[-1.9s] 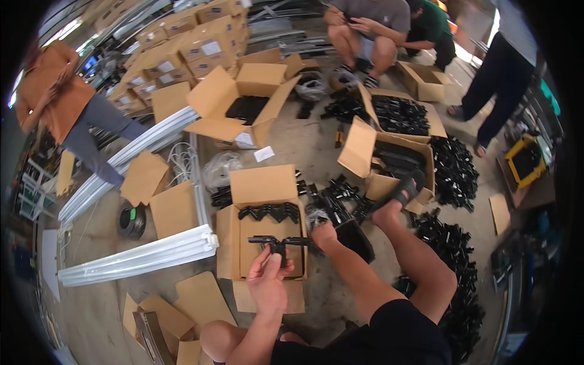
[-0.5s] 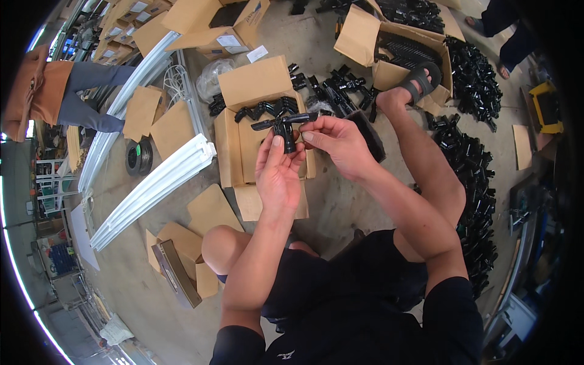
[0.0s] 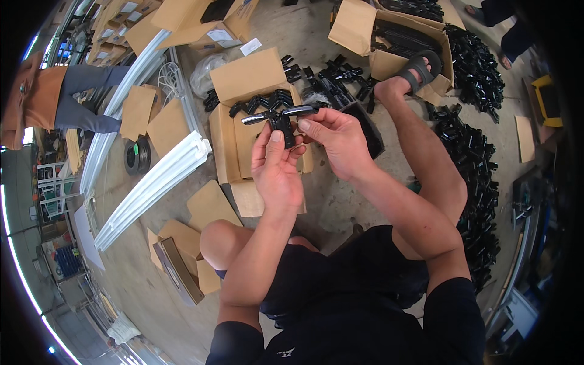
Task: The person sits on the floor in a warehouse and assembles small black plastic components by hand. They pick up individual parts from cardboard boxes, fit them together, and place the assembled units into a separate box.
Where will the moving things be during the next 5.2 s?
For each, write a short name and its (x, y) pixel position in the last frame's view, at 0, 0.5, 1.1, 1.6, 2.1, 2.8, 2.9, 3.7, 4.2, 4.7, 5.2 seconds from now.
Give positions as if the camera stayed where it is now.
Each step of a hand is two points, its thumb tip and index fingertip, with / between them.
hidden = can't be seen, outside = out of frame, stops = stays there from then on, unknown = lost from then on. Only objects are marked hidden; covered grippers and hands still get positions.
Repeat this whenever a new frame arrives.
black T-shaped pipe joint assembly: (282, 121) (287, 125) (287, 122) (288, 122) (290, 122) (292, 121) (292, 121) (297, 126) (305, 150) (300, 142) (289, 141)
left hand: (275, 135)/(273, 122) (285, 139)/(279, 124) (284, 138)/(278, 123) (286, 138)/(279, 124) (288, 137)/(281, 122) (289, 137)/(281, 123) (290, 137)/(282, 122) (278, 137)/(289, 121) (292, 156)/(313, 145) (304, 158)/(300, 142) (291, 151)/(282, 133)
right hand: (302, 123)/(300, 123) (304, 125)/(301, 122) (305, 124)/(302, 121) (304, 124)/(300, 122) (305, 122)/(302, 123) (306, 123)/(303, 123) (309, 121)/(304, 121) (328, 117)/(318, 86) (318, 155)/(309, 131) (311, 150)/(299, 119) (306, 139)/(297, 118)

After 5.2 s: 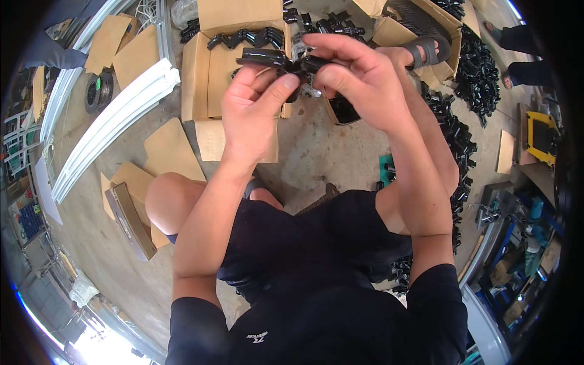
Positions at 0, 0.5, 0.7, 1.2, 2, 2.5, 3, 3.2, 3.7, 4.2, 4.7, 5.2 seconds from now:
black T-shaped pipe joint assembly: (294, 67) (223, 64) (209, 70) (179, 71) (169, 72) (254, 71) (270, 69) (259, 53) (222, 59) (227, 60) (250, 99) (264, 115)
black half-shell clamp piece: hidden hidden hidden hidden hidden hidden hidden hidden (317, 38) (307, 28) (249, 93) (263, 109)
left hand: (293, 79)/(285, 57) (201, 68)/(216, 49) (182, 75)/(201, 54) (156, 76)/(173, 61) (157, 81)/(165, 66) (249, 85)/(247, 62) (265, 84)/(263, 55) (258, 64)/(255, 45) (215, 64)/(216, 46) (204, 59)/(227, 47) (223, 92)/(255, 71) (235, 109)/(265, 85)
right hand: (320, 67)/(310, 43) (334, 86)/(335, 79) (330, 83)/(327, 73) (331, 82)/(334, 82) (324, 43)/(310, 50) (286, 84)/(285, 87) (289, 84)/(298, 88) (322, 29)/(312, 45) (317, 44)/(327, 44) (305, 25)/(309, 27) (270, 82)/(273, 90) (287, 99)/(280, 102)

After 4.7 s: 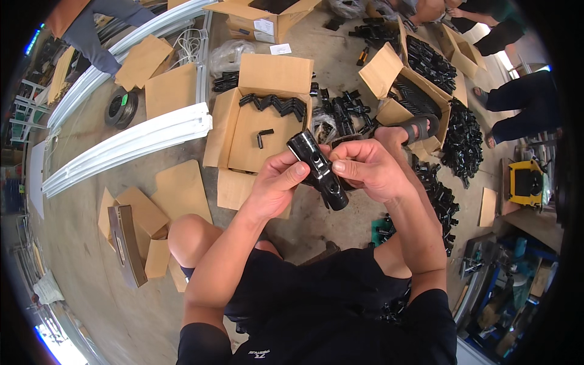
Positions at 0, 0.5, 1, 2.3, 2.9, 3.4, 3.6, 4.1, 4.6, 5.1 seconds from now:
black T-shaped pipe joint assembly: (318, 172) (325, 185) (325, 188) (344, 271) (364, 196) (358, 181) (362, 181) (352, 180) (331, 161) (325, 160)
black half-shell clamp piece: (318, 168) (326, 181) (325, 186) hidden hidden hidden hidden hidden hidden hidden
left hand: (302, 164)/(321, 152) (309, 178)/(327, 164) (316, 189)/(327, 174) (320, 281)/(358, 267) (355, 213)/(363, 181) (350, 190)/(352, 170) (353, 195)/(353, 170) (351, 192)/(350, 170) (327, 177)/(321, 158) (318, 174)/(311, 161)
right hand: (334, 163)/(332, 169) (343, 177)/(335, 178) (342, 187)/(335, 185) (370, 276)/(337, 254) (369, 215)/(376, 180) (356, 184)/(356, 164) (360, 186)/(361, 168) (355, 183)/(352, 164) (369, 145)/(360, 137) (357, 153)/(353, 148)

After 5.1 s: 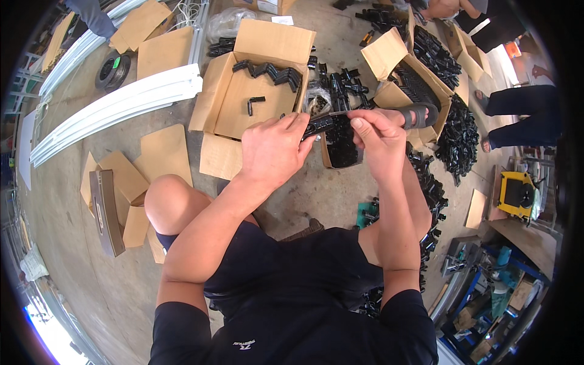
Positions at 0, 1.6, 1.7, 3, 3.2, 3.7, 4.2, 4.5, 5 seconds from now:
black T-shaped pipe joint assembly: (319, 125) (311, 143) (311, 145) (322, 138) (323, 140) (337, 135) (317, 125) (281, 104) (268, 98)
left hand: (309, 139)/(303, 124) (308, 146)/(309, 134) (309, 146)/(309, 135) (324, 150)/(324, 133) (325, 153)/(326, 133) (330, 141)/(327, 123) (307, 114)/(306, 106) (271, 89)/(269, 86) (254, 88)/(254, 87)
right hand: (355, 122)/(351, 116) (323, 151)/(325, 145) (323, 151)/(325, 145) (337, 142)/(332, 114) (337, 142)/(333, 120) (344, 133)/(343, 116) (348, 115)/(348, 117) (315, 124)/(317, 123) (309, 115)/(311, 117)

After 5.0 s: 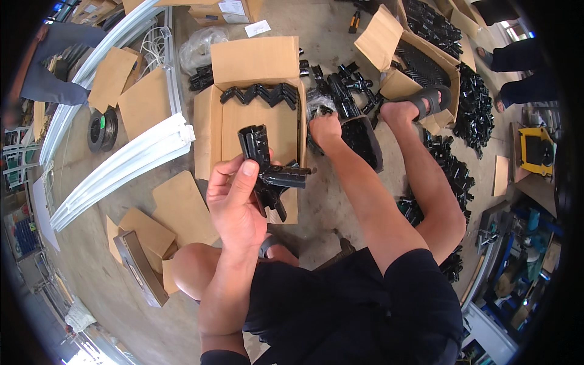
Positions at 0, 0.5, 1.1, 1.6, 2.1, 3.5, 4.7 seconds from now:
black T-shaped pipe joint assembly: (267, 172) (287, 174) (338, 176) (341, 171) (346, 180) (362, 178) (378, 179)
left hand: (247, 166)/(247, 161) (269, 165)/(266, 158) (335, 180)/(323, 170) (334, 178)/(322, 168) (337, 186)/(325, 175) (351, 187)/(340, 175) (346, 197)/(380, 170)
right hand: (317, 128)/(319, 129) (329, 122)/(325, 118) (354, 176)/(349, 168) (351, 175)/(348, 170) (361, 185)/(361, 177) (376, 182)/(375, 177) (403, 157)/(385, 152)

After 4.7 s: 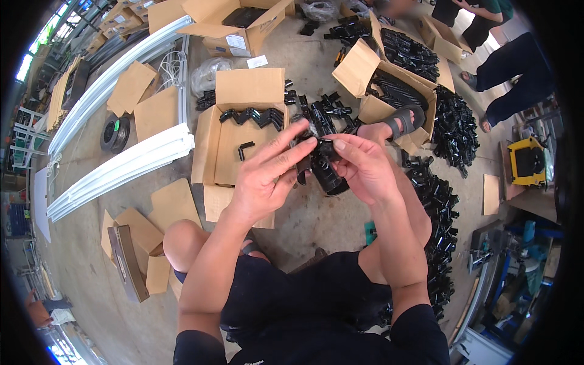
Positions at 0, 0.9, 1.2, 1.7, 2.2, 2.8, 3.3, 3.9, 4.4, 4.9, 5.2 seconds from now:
black T-shaped pipe joint assembly: (318, 157) (319, 175) (324, 168) (294, 178) (260, 160) (262, 167) (277, 180) (282, 166) (290, 163) stops
left hand: (293, 173)/(310, 142) (311, 184)/(304, 140) (311, 179)/(311, 159) (292, 170)/(295, 163) (250, 148)/(261, 147) (259, 158)/(262, 156) (276, 169)/(279, 166) (285, 164)/(282, 159) (294, 170)/(286, 158) (294, 169)/(285, 156) (290, 172)/(281, 159)
right hand: (339, 140)/(325, 139) (314, 185)/(317, 164) (315, 175)/(320, 159) (348, 134)/(340, 131) (325, 156)/(331, 151) (325, 158)/(327, 157) (321, 161)/(322, 161) (325, 128)/(322, 123) (320, 137)/(315, 127) (317, 148)/(314, 139) (305, 158)/(302, 149)

